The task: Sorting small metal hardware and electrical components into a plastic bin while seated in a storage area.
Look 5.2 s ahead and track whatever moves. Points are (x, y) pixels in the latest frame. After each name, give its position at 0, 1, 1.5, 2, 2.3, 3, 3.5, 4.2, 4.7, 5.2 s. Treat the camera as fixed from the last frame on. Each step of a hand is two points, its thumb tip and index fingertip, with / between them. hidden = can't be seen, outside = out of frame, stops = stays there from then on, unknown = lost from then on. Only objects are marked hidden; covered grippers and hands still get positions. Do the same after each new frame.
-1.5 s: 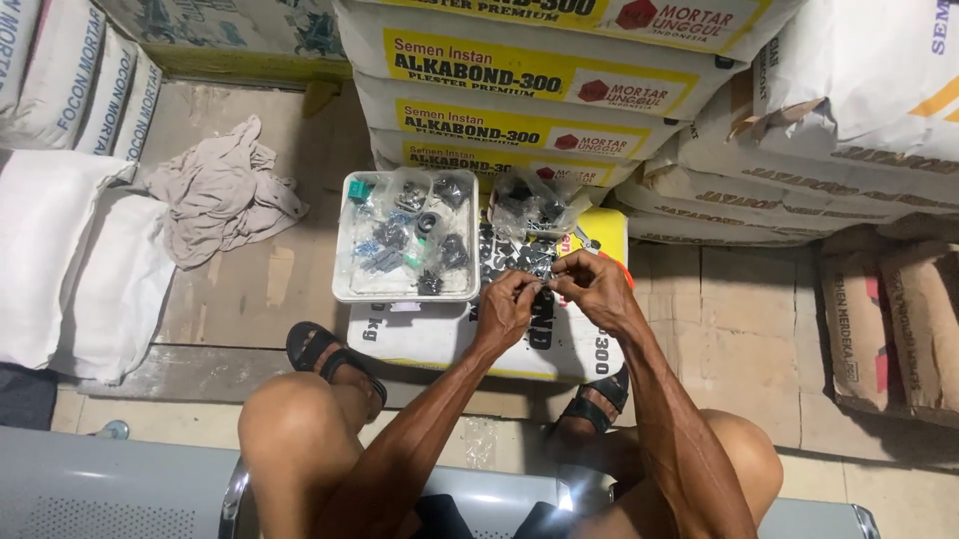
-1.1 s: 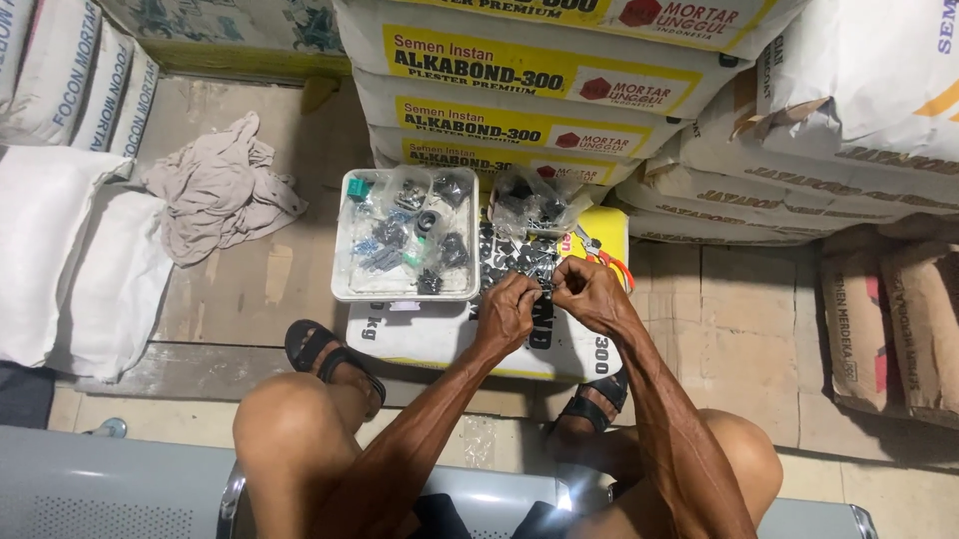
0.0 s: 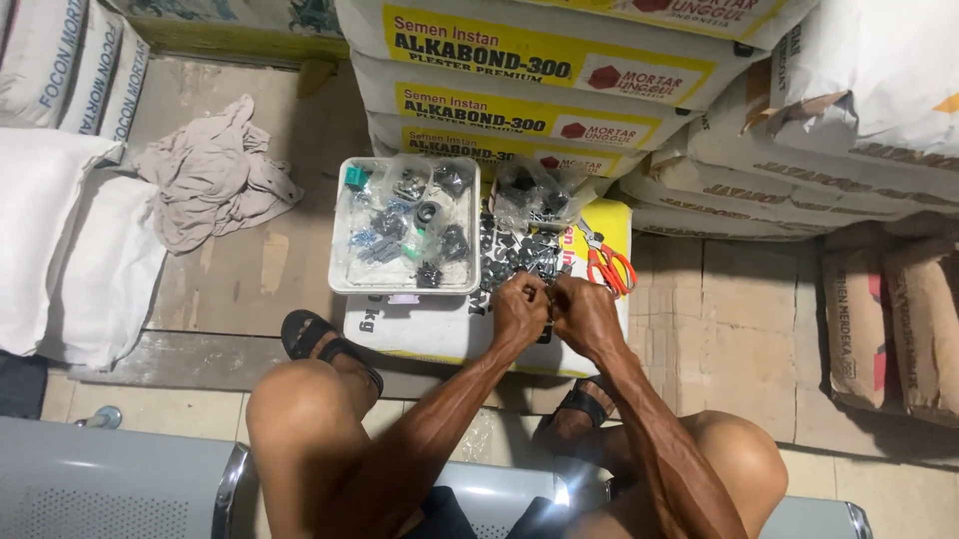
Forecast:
small black and metal component: (545, 290) (522, 300) (524, 287) (545, 293) (543, 299) (539, 292) (524, 300) (514, 303) (524, 275) (545, 272)
left hand: (541, 286)/(545, 286) (521, 298)/(528, 295) (527, 288)/(531, 285) (542, 287)/(547, 293) (541, 295)/(545, 301) (532, 288)/(535, 292) (527, 300)/(533, 298) (514, 303)/(521, 303) (521, 274)/(518, 270) (545, 264)/(542, 263)
right hand: (556, 308)/(555, 301) (566, 258)/(565, 246) (567, 262)/(569, 256) (559, 290)/(559, 291) (549, 303)/(549, 298) (548, 310)/(547, 302) (567, 298)/(566, 286) (524, 251)/(530, 245) (549, 267)/(546, 263) (552, 281)/(542, 282)

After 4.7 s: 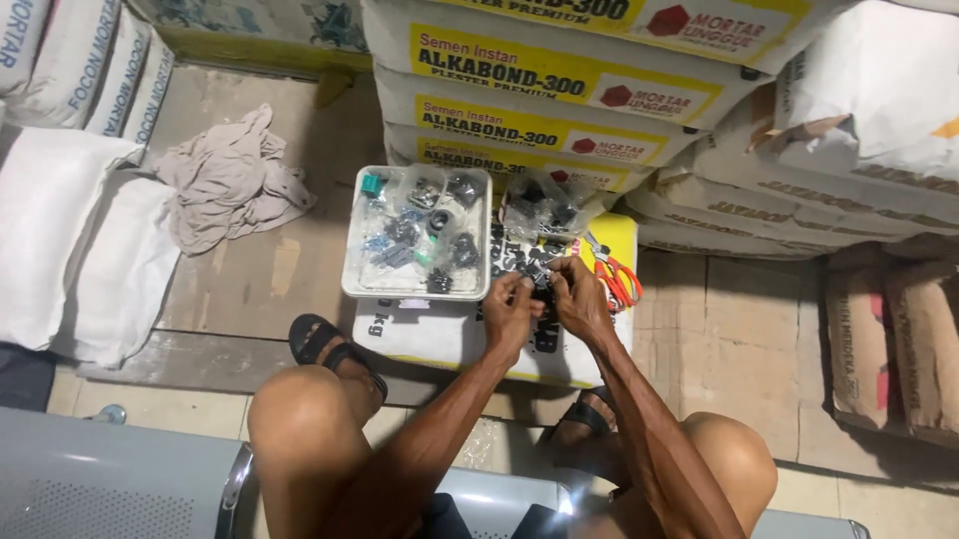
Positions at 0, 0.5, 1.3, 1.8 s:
small black and metal component: (529, 284) (551, 281) (544, 290) (540, 300)
left hand: (526, 283)/(523, 280) (550, 273)/(547, 273) (550, 292)/(545, 291) (542, 307)/(543, 301)
right hand: (553, 277)/(551, 273) (558, 290)/(547, 291) (552, 288)/(554, 281) (575, 290)/(572, 289)

